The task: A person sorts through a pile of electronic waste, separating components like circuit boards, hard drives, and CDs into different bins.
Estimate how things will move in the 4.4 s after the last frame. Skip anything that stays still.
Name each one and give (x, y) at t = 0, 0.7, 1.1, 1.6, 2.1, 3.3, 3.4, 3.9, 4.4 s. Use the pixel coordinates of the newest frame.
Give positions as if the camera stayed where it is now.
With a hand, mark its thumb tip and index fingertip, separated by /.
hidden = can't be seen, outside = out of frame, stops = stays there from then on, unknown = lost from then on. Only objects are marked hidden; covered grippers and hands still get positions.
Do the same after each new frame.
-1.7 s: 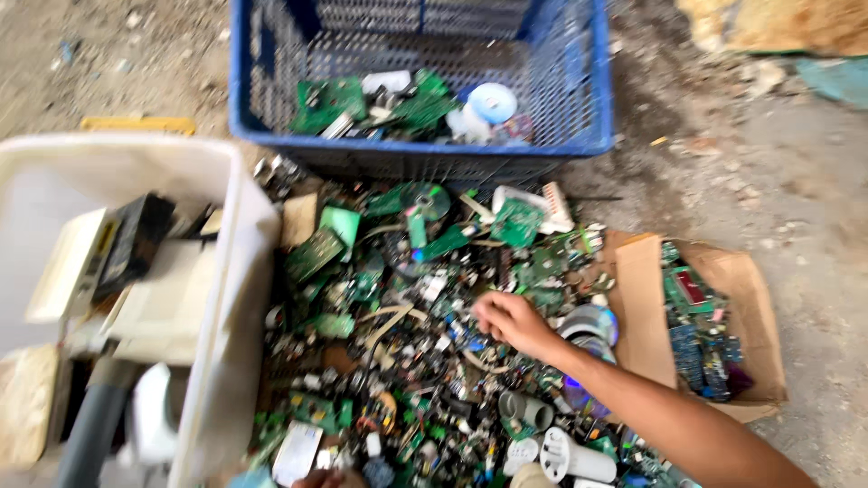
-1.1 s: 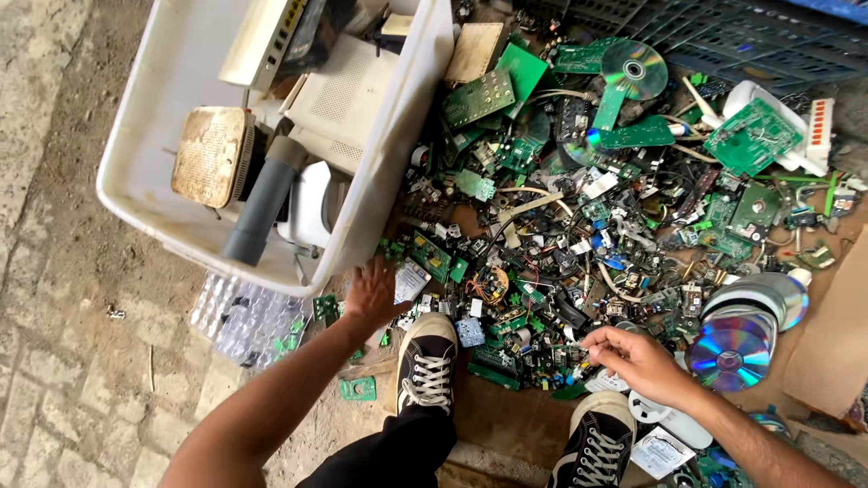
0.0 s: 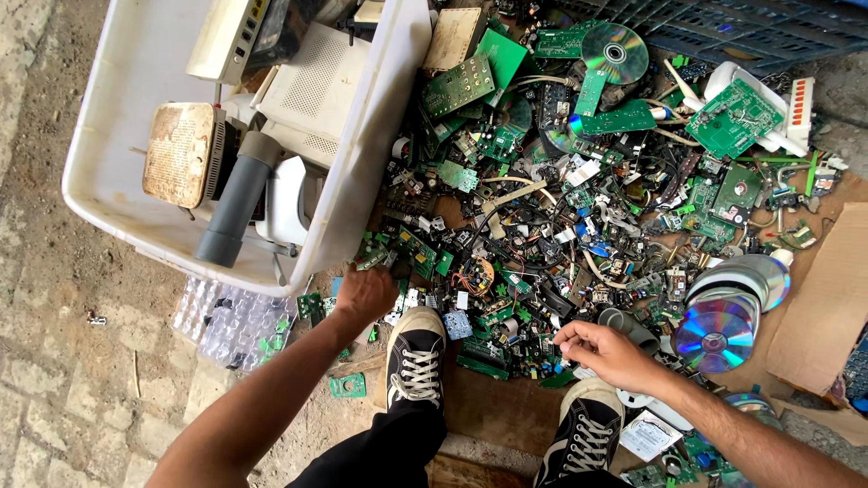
laptop hard drive with white label: (395, 304) (494, 336) (518, 352) (531, 282) outside outside outside hidden hidden
left hand: (389, 291)/(380, 285) (475, 328)/(480, 336) (497, 325)/(503, 356) (509, 268)/(513, 278) (540, 3)/(546, 29) (474, 339)/(472, 341) (472, 341)/(469, 341) (462, 342)/(460, 338) (460, 345)/(459, 338)
right hand: (566, 347)/(555, 346) (548, 344)/(532, 306) (554, 342)/(551, 352) (580, 304)/(559, 277) (586, 303)/(570, 298) (576, 339)/(566, 334) (579, 334)/(570, 328) (602, 292)/(579, 284) (603, 289)/(582, 284)

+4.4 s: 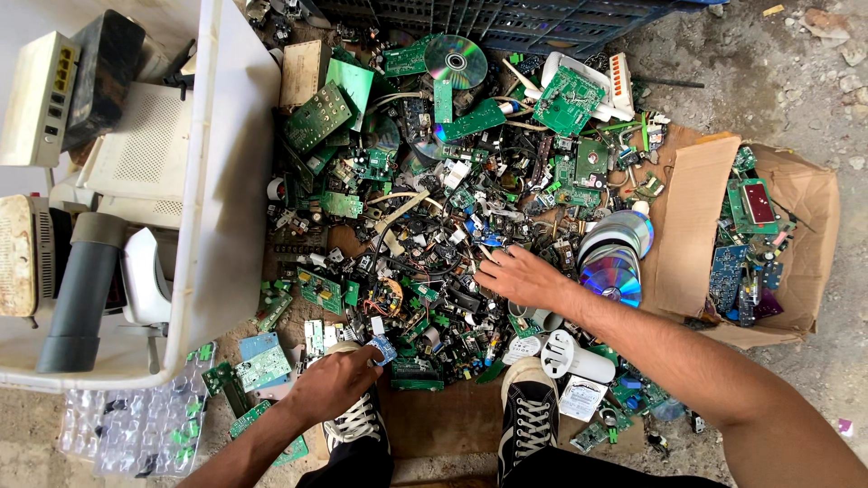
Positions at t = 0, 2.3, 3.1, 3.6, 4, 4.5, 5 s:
blue Intel label piece: (483, 233) (483, 233) (483, 233) (475, 224) (493, 226) (496, 231) (462, 261)
left hand: (380, 371)/(380, 363) (397, 358)/(397, 361) (403, 366)/(399, 376) (397, 369)/(393, 378) (399, 371)/(394, 378) (398, 370)/(395, 378) (400, 355)/(401, 338)
right hand: (503, 277)/(485, 278) (747, 285)/(744, 277) (524, 267)/(520, 259) (505, 238)/(488, 235) (496, 211)/(517, 212) (504, 228)/(509, 211) (475, 263)/(483, 263)

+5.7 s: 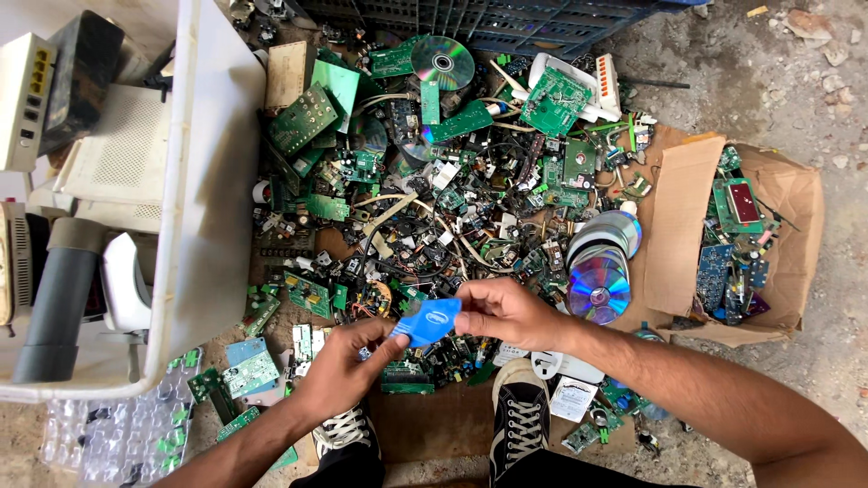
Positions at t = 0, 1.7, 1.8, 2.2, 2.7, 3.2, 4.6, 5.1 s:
CD with white label side: (598, 291) (598, 291) (598, 291) (589, 285) (603, 293) (540, 283) (644, 20) outside
left hand: (405, 341)/(413, 349) (388, 357)/(397, 356) (390, 357)/(398, 357) (396, 358)/(402, 360) (393, 363)/(400, 364) (411, 373)/(414, 358) (407, 349)/(407, 364) unknown
right hand: (456, 325)/(454, 325) (631, 276)/(631, 267) (601, 304)/(619, 269) (583, 319)/(613, 267) (605, 297)/(599, 277) (582, 317)/(548, 275) (651, 74)/(630, 88) outside

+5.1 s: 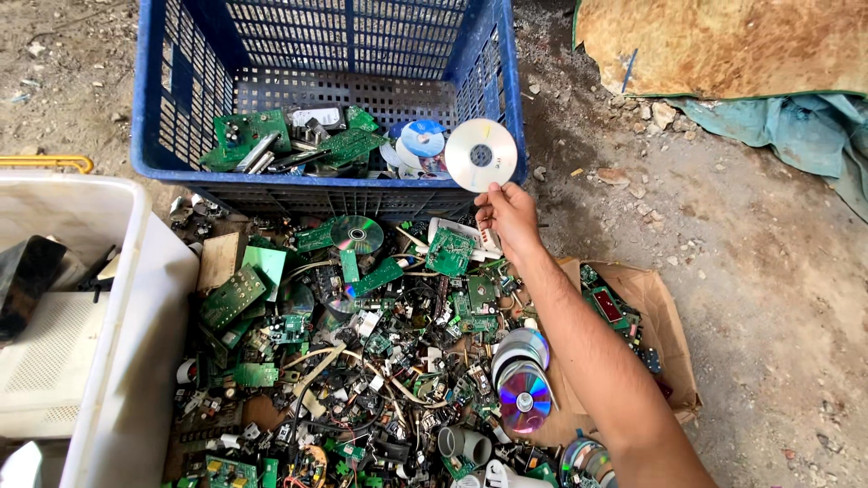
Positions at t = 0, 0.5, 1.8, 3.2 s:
CD with white label side: (480, 155) (402, 153) hidden hidden
right hand: (493, 183)/(488, 192) (466, 247)/(465, 234) outside outside

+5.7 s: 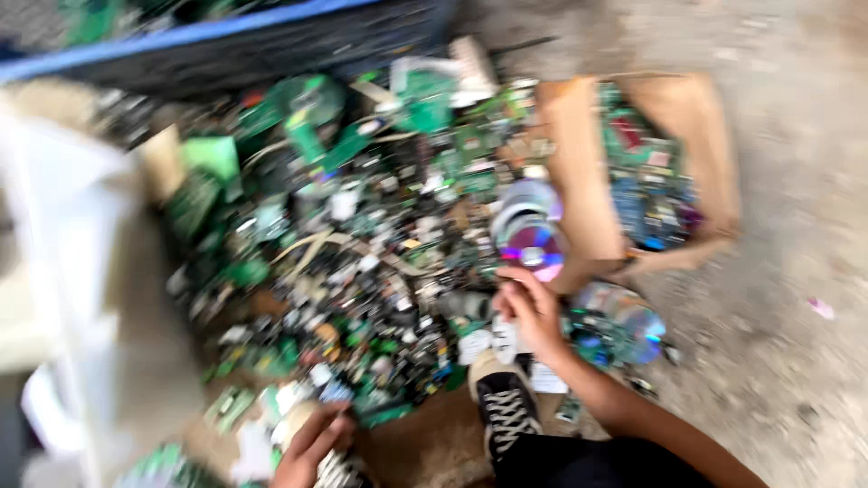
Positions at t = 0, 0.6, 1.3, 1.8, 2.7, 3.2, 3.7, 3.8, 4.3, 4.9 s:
small light green circuit board: (208, 424) (208, 424) (225, 413) (259, 412) (407, 346) (644, 203) (679, 178) stops
green circuit board with yellow components: (257, 365) (257, 365) (257, 365) (257, 365) (257, 365) hidden hidden hidden (259, 372) (243, 379)
right hand: (509, 288)/(500, 275) (457, 346)/(449, 343) (447, 361)/(438, 359) (418, 369)/(408, 367) (430, 355)/(432, 366) (636, 229)/(632, 232) (642, 213)/(645, 201) (627, 225)/(631, 210) (513, 295)/(508, 283) (462, 327)/(453, 322)

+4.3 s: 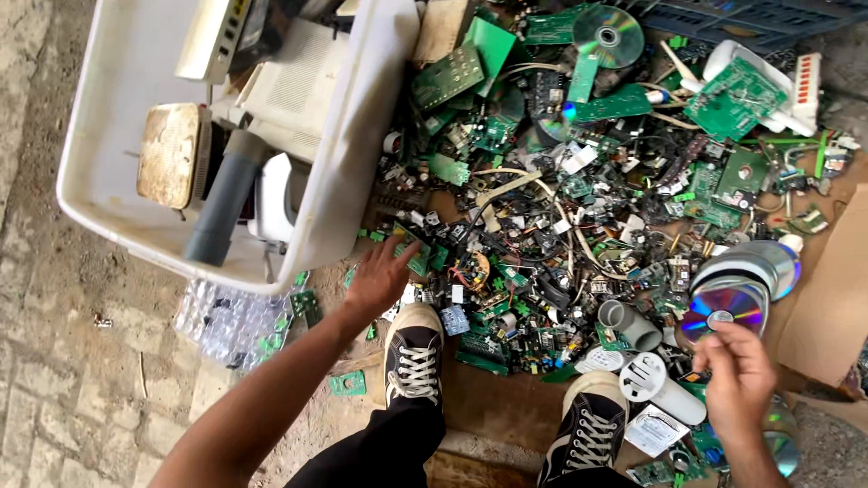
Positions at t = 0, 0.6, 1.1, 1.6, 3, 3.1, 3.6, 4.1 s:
green circuit board with yellow components: (411, 252) (403, 251) (506, 296) (530, 322) outside stops
left hand: (406, 268)/(418, 241) (416, 270)/(405, 268) (481, 297)/(482, 276) (509, 346)/(511, 323) (426, 321)/(431, 312) (431, 326)/(437, 318) (460, 333)/(467, 332) (468, 340)/(474, 335)
right hand: (710, 341)/(713, 327) (635, 336)/(627, 325) (574, 351)/(559, 328) (571, 354)/(566, 361) outside (866, 359)/(863, 350) (660, 305)/(652, 294) (609, 304)/(600, 265)

